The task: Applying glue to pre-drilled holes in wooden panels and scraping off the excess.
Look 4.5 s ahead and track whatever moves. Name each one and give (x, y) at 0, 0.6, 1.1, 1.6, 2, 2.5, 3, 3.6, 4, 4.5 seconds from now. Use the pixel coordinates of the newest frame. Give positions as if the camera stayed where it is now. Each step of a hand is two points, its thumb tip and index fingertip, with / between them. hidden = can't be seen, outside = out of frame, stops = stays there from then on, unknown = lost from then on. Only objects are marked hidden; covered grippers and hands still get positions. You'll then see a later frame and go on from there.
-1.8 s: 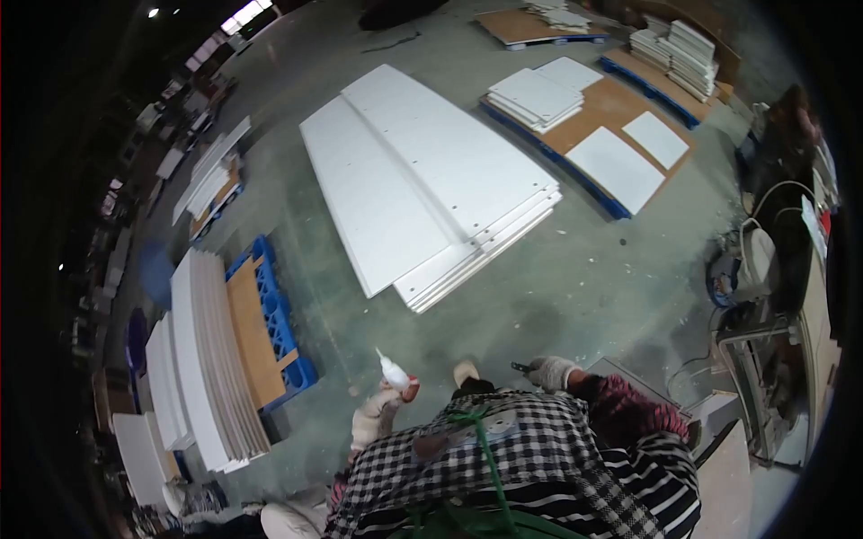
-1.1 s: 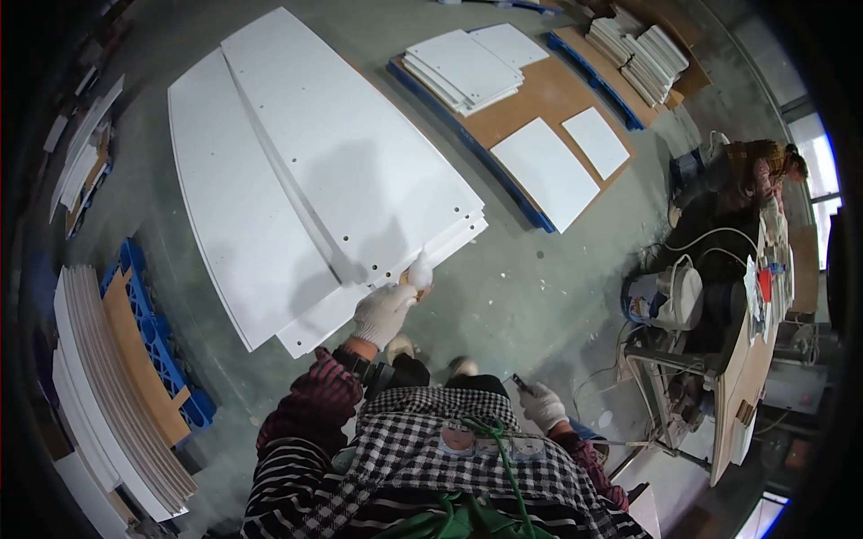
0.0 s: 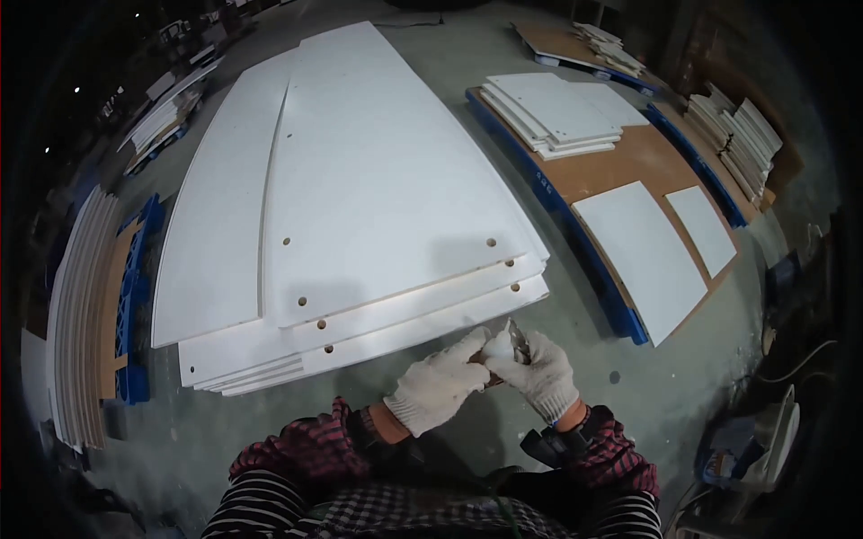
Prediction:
white plastic glue bottle: (499, 345) (497, 234) (487, 232) stops
small red cup of tan putty: (489, 371) (494, 370) (484, 363) (480, 355) (495, 364) (498, 365) (503, 354) (520, 335) (524, 330) (531, 320)
small metal scraper blade: (519, 341) (519, 228) (513, 227) (544, 300) (508, 351) (523, 345) (529, 357) (540, 338) (540, 330) (552, 322)
left hand: (474, 383)/(477, 380) (474, 389)/(476, 387) (464, 385)/(465, 382) (464, 379)/(468, 375) (481, 387)/(485, 379) (489, 338)/(520, 354) (491, 332)/(507, 339) (504, 316)/(526, 321) (508, 311)/(531, 315) (517, 300)/(538, 305)
right hand: (486, 362)/(492, 341) (489, 241)/(510, 231) (481, 241)/(499, 240) (527, 315)/(531, 314) (498, 368)/(499, 365) (518, 363)/(517, 356) (544, 369)/(539, 354) (541, 347)/(541, 336) (545, 339)/(542, 333) (564, 329)/(559, 330)

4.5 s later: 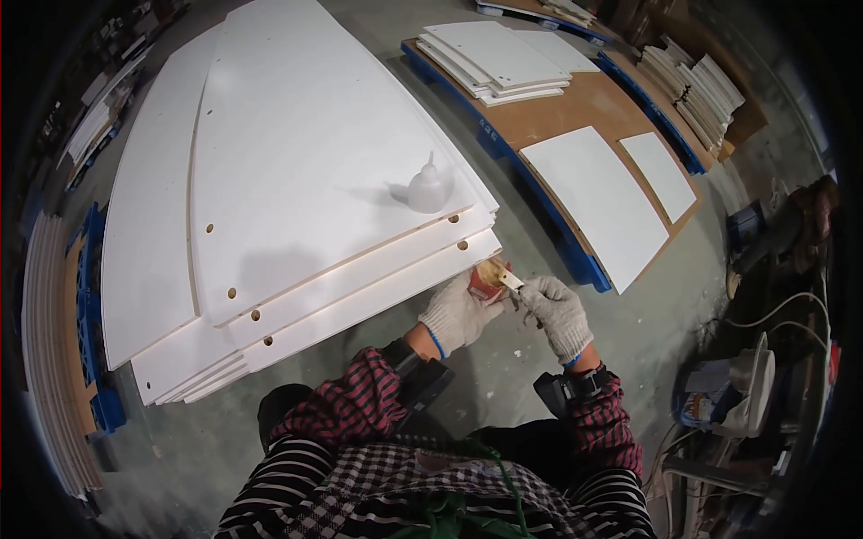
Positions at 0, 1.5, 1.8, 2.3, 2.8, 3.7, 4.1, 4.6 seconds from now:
small metal scraper blade: (511, 280) (512, 258) (514, 264) (510, 255) (510, 250) (502, 257) (521, 249) (495, 255)
right hand: (525, 288)/(520, 288) (523, 271)/(519, 251) (527, 278)/(524, 251) (520, 281)/(520, 254) (523, 275)/(523, 248) (516, 284)/(515, 257) (529, 279)/(530, 252) (514, 282)/(507, 254)

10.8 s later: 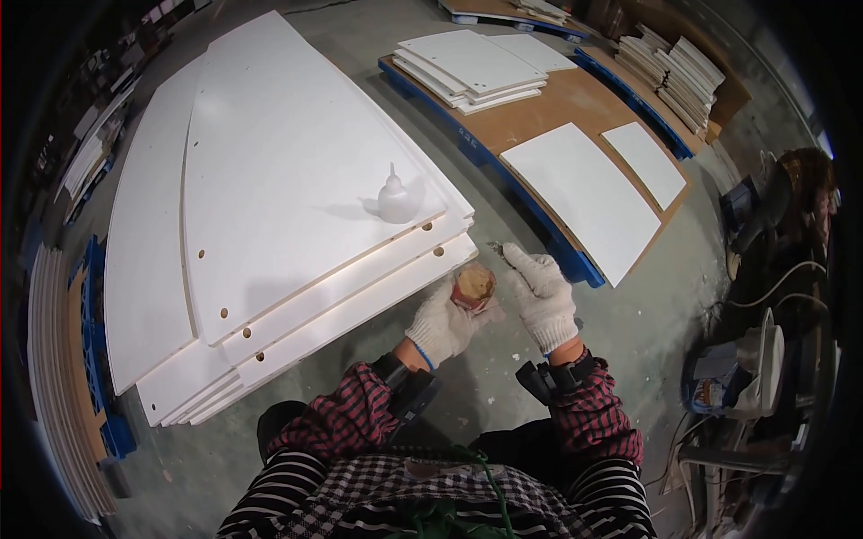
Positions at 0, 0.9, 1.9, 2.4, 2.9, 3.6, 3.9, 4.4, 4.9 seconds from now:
small metal scraper blade: (498, 249) (492, 267) (491, 273) (502, 269) (499, 259) (502, 260) (499, 246) (486, 254) (489, 248)
right hand: (512, 279)/(510, 249) (511, 277)/(503, 262) (500, 276)/(500, 274) (518, 274)/(515, 264) (512, 273)/(513, 256) (520, 276)/(520, 262) (520, 275)/(512, 245) (504, 287)/(498, 253) (508, 283)/(501, 251)

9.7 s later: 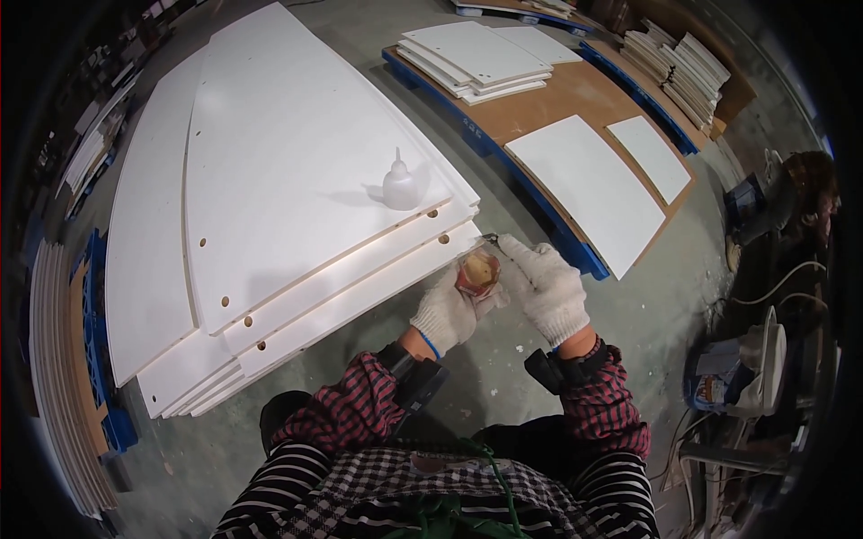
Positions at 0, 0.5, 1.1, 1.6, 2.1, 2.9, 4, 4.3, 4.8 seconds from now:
small metal scraper blade: (491, 240) (504, 256) (505, 274) (501, 245) (492, 240) (492, 242) (489, 240) (497, 258) (495, 254)
right hand: (513, 271)/(508, 241) (516, 276)/(512, 255) (518, 282)/(515, 269) (515, 250)/(508, 244) (504, 242)/(497, 235) (504, 242)/(500, 235) (500, 240)/(496, 233) (510, 256)/(506, 249) (513, 274)/(507, 254)

